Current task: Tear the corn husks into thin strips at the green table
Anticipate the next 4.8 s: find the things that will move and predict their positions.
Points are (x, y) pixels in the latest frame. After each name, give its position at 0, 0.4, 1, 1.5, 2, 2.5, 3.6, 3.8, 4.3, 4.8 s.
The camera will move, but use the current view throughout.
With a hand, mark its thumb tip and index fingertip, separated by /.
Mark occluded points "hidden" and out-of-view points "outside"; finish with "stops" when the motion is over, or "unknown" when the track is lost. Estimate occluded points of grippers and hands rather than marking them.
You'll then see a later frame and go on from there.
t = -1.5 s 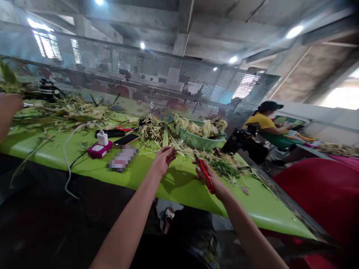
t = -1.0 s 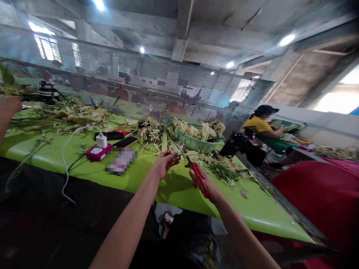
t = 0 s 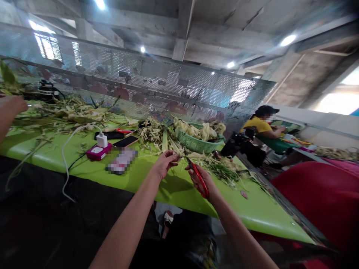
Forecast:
scissors with red and yellow handles: (197, 176) (202, 174) (200, 178) (199, 178) (201, 179) (202, 176) (221, 186) stops
small corn husk piece: (177, 157) (176, 154) (175, 156) (175, 155) (174, 154) (177, 157) (185, 163) (185, 163) (186, 164) (188, 165)
left hand: (179, 155)/(175, 154) (177, 155)/(174, 151) (177, 154)/(174, 151) (178, 155)/(174, 152) (178, 156)/(173, 152) (182, 160)/(179, 157) (188, 163)/(186, 162) (186, 161)/(185, 160) (185, 162)/(187, 161) (188, 165)/(186, 162)
right hand: (189, 169)/(186, 169) (193, 171)/(191, 169) (191, 174)/(189, 174) (190, 174)/(189, 175) (193, 176)/(194, 174) (203, 164)/(199, 160) (188, 168)/(187, 167) (188, 170)/(186, 170) (192, 167)/(190, 168) (196, 165)/(194, 166)

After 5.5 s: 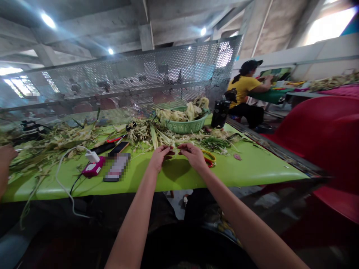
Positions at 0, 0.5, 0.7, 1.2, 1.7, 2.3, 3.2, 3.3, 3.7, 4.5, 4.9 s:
left hand: (172, 148)/(171, 148) (175, 150)/(173, 149) (174, 150)/(171, 149) (174, 150)/(171, 149) (174, 149)/(170, 148) (176, 152)/(173, 150) (173, 149)/(169, 149) (173, 149)/(170, 149) (176, 150)/(173, 149) (178, 155)/(175, 152) (176, 155)/(177, 153)
right hand: (181, 151)/(179, 148) (188, 146)/(187, 144) (186, 145)/(188, 143) (178, 150)/(179, 152) (175, 154)/(180, 158) (180, 148)/(182, 152) (180, 149)/(180, 149) (183, 147)/(183, 146) (176, 150)/(178, 151) (177, 150)/(179, 149) (179, 148)/(183, 151)

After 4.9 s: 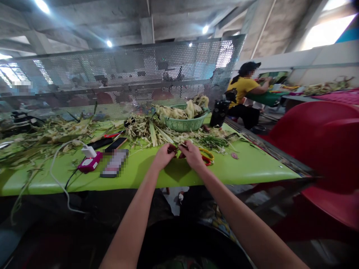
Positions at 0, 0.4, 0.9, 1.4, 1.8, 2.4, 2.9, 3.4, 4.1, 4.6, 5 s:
small corn husk piece: (178, 151) (175, 150) (178, 150) (172, 147) (174, 148) (174, 146) (178, 148) stops
left hand: (175, 153)/(176, 150) (173, 150)/(174, 149) (178, 151)/(178, 150) (170, 144)/(169, 145) (173, 145)/(172, 146) (171, 144)/(170, 144) (177, 150)/(178, 150) (176, 148)/(175, 147) (180, 151)/(177, 152) (178, 153)/(176, 153) (176, 148)/(176, 148)

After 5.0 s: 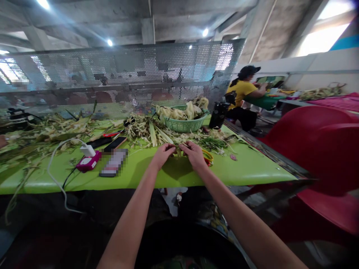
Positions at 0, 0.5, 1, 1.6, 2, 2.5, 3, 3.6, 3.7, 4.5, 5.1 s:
left hand: (176, 148)/(176, 148) (176, 156)/(174, 155) (166, 143)/(170, 140) (174, 145)/(172, 145) (171, 144)/(169, 143) (176, 149)/(174, 148) (177, 150)/(174, 148) (175, 151)/(176, 149) (176, 151)/(176, 150) (175, 153)/(177, 152) (178, 151)/(177, 152)
right hand: (180, 144)/(183, 149) (181, 144)/(184, 148) (180, 145)/(184, 151) (177, 148)/(178, 150) (175, 151)/(176, 151) (177, 149)/(179, 149) (178, 148)/(179, 150) (179, 146)/(185, 150) (179, 146)/(185, 149) (182, 144)/(186, 148) (180, 146)/(184, 149)

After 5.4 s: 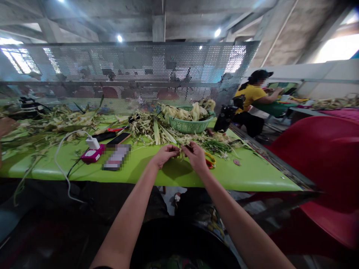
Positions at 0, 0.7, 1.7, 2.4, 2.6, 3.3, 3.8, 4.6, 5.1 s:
small corn husk piece: (181, 152) (181, 151) (181, 151) (178, 151) (178, 150) (181, 149) (181, 150) (179, 139) (177, 130)
left hand: (180, 154)/(178, 151) (183, 155)/(180, 150) (180, 151)/(178, 150) (177, 149)/(177, 149) (175, 146)/(174, 144) (179, 149)/(178, 146) (180, 149)/(178, 148) (177, 141)/(175, 139) (178, 132)/(176, 133)
right hand: (182, 147)/(186, 150) (182, 147)/(187, 150) (182, 147)/(187, 150) (180, 149)/(183, 151) (181, 147)/(185, 150) (184, 145)/(187, 149) (183, 146)/(187, 150) (179, 138)/(182, 139) (177, 126)/(180, 129)

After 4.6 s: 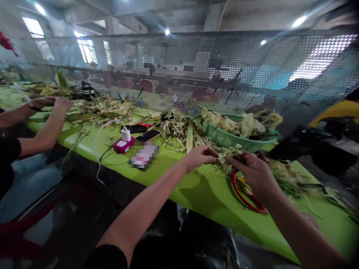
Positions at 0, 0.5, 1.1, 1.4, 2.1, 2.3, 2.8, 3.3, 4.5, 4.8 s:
small corn husk piece: (223, 159) (220, 145) (219, 150) (217, 152) (216, 153) (216, 153) (219, 151) (218, 151) stops
left hand: (219, 161)/(217, 157) (220, 148)/(218, 149) (216, 149)/(215, 152) (214, 154)/(214, 154) (212, 153)/(214, 155) (214, 151)/(214, 153) (217, 151)/(214, 152) (215, 151)/(213, 150) (215, 146)/(213, 144) (215, 148)/(214, 149)
right hand: (225, 158)/(228, 160) (223, 141)/(224, 145) (222, 144)/(219, 147) (220, 147)/(218, 149) (218, 150)/(216, 152) (217, 150)/(215, 153) (221, 146)/(218, 149) (221, 145)/(219, 149) (218, 151)/(217, 153) (216, 155)/(217, 158)

